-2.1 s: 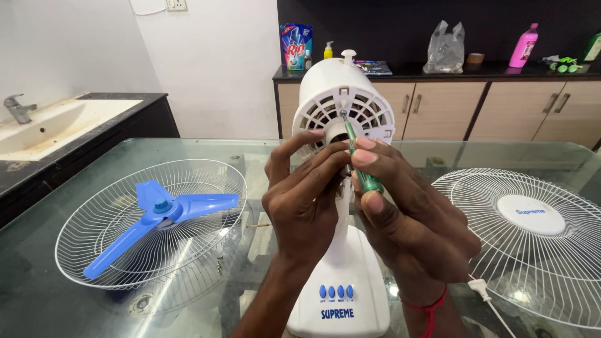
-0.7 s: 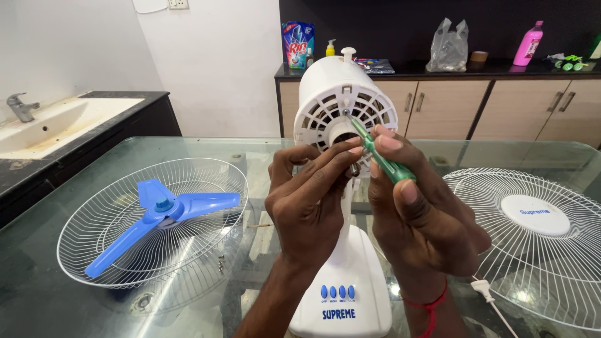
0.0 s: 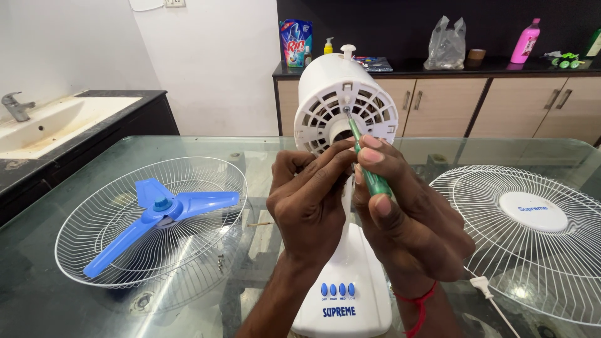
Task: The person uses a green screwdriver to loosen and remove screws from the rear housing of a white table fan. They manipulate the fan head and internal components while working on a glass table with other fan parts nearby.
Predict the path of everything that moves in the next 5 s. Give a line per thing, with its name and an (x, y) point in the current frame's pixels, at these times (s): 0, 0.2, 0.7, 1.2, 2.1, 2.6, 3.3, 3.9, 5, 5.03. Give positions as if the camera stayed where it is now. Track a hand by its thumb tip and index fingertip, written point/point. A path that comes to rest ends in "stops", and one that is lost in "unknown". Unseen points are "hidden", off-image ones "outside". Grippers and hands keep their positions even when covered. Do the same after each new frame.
green screwdriver: (366, 161) (394, 151) (444, 143) (394, 188) (340, 260) (324, 258) (328, 258) (340, 259) (395, 218) (394, 219)
white table fan body: (347, 190) (347, 190) (335, 194) stops
left hand: (354, 166)/(355, 146) (357, 166)/(359, 147) (328, 169)/(325, 155) (274, 183)/(269, 179) (222, 257)/(232, 248) (223, 240)/(223, 243) (226, 266)/(223, 266) (256, 278)/(261, 270) (336, 210)/(338, 194) (336, 208)/(339, 193)
right hand: (357, 182)/(375, 182) (385, 166)/(414, 159) (441, 148)/(479, 128) (376, 192)/(374, 174) (328, 277)/(313, 252) (317, 273)/(302, 246) (319, 274)/(303, 245) (335, 276)/(319, 257) (350, 220)/(353, 199) (350, 220)/(353, 198)

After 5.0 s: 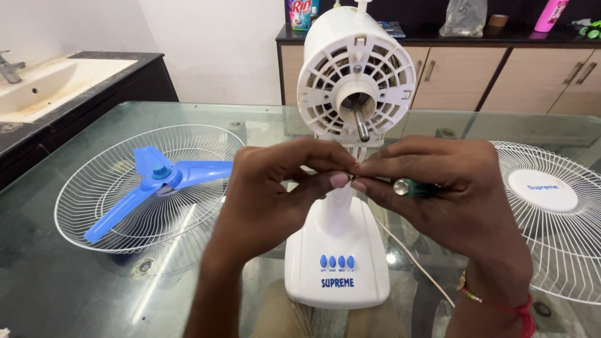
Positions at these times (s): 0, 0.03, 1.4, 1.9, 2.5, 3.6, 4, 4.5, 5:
green screwdriver: (409, 188) (408, 189) (424, 138) (419, 135) (447, 123) (453, 100) (489, 148) (449, 143) (448, 146)
white table fan body: (346, 150) (346, 150) (346, 166) stops
small metal screw: (350, 177) (351, 177) (382, 99) (380, 97) hidden (384, 96) stops
left hand: (345, 177)/(349, 159) (346, 176)/(350, 159) (353, 159)/(346, 92) (354, 158)/(345, 91) (354, 160)/(347, 94) (354, 170)/(347, 95) (351, 173)/(350, 101) stops
right hand: (360, 189)/(364, 165) (360, 189)/(365, 165) (377, 111)/(392, 97) (376, 108)/(389, 96) (385, 102)/(423, 75) (429, 103)/(439, 88) (453, 142)/(492, 124) (428, 142)/(466, 128) (426, 140)/(460, 137)

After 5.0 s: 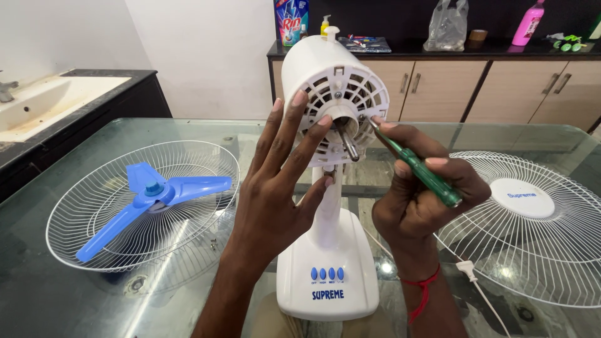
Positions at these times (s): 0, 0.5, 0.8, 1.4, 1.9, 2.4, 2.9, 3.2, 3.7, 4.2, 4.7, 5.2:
green screwdriver: (415, 165) (412, 162) (406, 159) (399, 162) (407, 154) (412, 157) (398, 163) (396, 161) (399, 155) (399, 158) (394, 156) (384, 160)
white table fan body: (332, 180) (331, 178) (331, 178) (329, 177) (329, 181) (327, 186) (323, 197) (326, 195) (328, 189) (327, 188) (328, 179) (328, 176)
left hand: (332, 185)/(327, 124) (332, 187)/(327, 123) (331, 187)/(328, 122) (334, 185)/(327, 123) (333, 186)/(327, 125) (332, 190)/(327, 130) (321, 186)/(311, 131) (327, 195)/(317, 133) (329, 186)/(321, 125) (322, 178)/(315, 126) stops
right hand: (396, 161)/(425, 157) (394, 158)/(422, 154) (390, 158)/(418, 155) (374, 159)/(420, 158) (390, 160)/(436, 151) (413, 171)/(457, 170) (402, 179)/(427, 191) (401, 181)/(418, 191) (403, 175)/(433, 189) (404, 180)/(441, 197) (399, 186)/(438, 187) (378, 194)/(411, 186)

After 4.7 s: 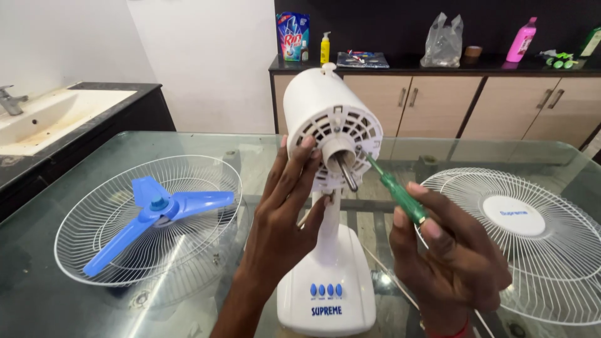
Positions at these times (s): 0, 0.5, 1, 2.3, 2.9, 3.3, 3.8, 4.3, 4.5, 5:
green screwdriver: (393, 187) (383, 190) (402, 190) (416, 187) (413, 186) (406, 184) (405, 187) (394, 187) (401, 183) (405, 181)
left hand: (325, 202)/(319, 154) (323, 201)/(320, 156) (325, 206)/(322, 158) (326, 202)/(323, 158) (318, 190)/(317, 161) (317, 189)/(313, 157) (315, 186)/(307, 155) (313, 183)/(301, 150) (314, 180)/(303, 149) (307, 171)/(292, 147)
right hand: (398, 215)/(433, 219) (378, 221)/(408, 218) (405, 210)/(443, 208) (417, 208)/(452, 199) (405, 198)/(452, 202) (403, 195)/(439, 199) (408, 204)/(443, 210) (393, 201)/(423, 216) (407, 195)/(435, 205) (409, 192)/(447, 211)

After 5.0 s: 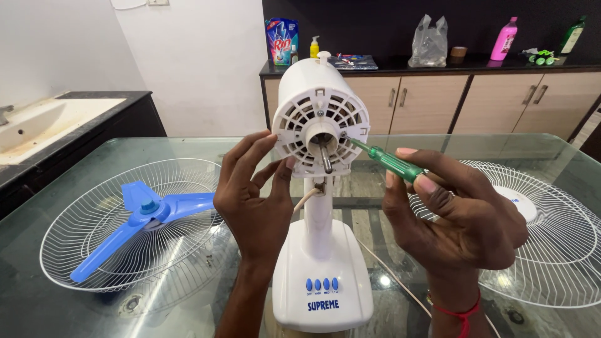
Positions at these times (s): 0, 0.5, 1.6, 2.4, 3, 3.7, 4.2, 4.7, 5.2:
green screwdriver: (387, 161) (383, 162) (383, 169) (382, 168) (375, 174) (384, 173) stops
right hand: (392, 172)/(429, 187) (390, 173)/(421, 186) (388, 186)/(419, 202) (390, 186)/(429, 218) (378, 201)/(417, 220) (389, 194)/(438, 226) (386, 194)/(436, 227) (381, 194)/(427, 222) (382, 194)/(426, 224)

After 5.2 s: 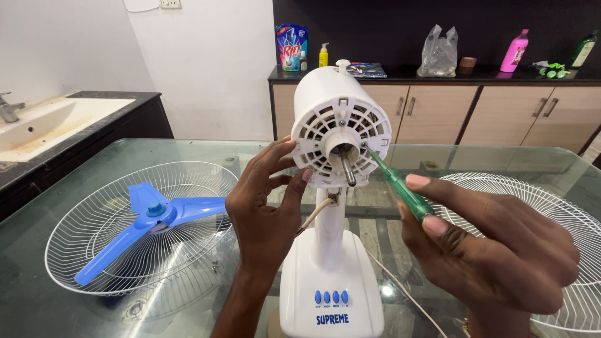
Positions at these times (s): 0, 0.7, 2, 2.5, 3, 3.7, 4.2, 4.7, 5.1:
right hand: (402, 209)/(450, 243) (412, 201)/(466, 251) (410, 205)/(462, 252) (417, 199)/(455, 240) (414, 203)/(461, 245) (411, 200)/(454, 238) (403, 201)/(445, 231) (403, 202)/(438, 221) (409, 192)/(444, 206)

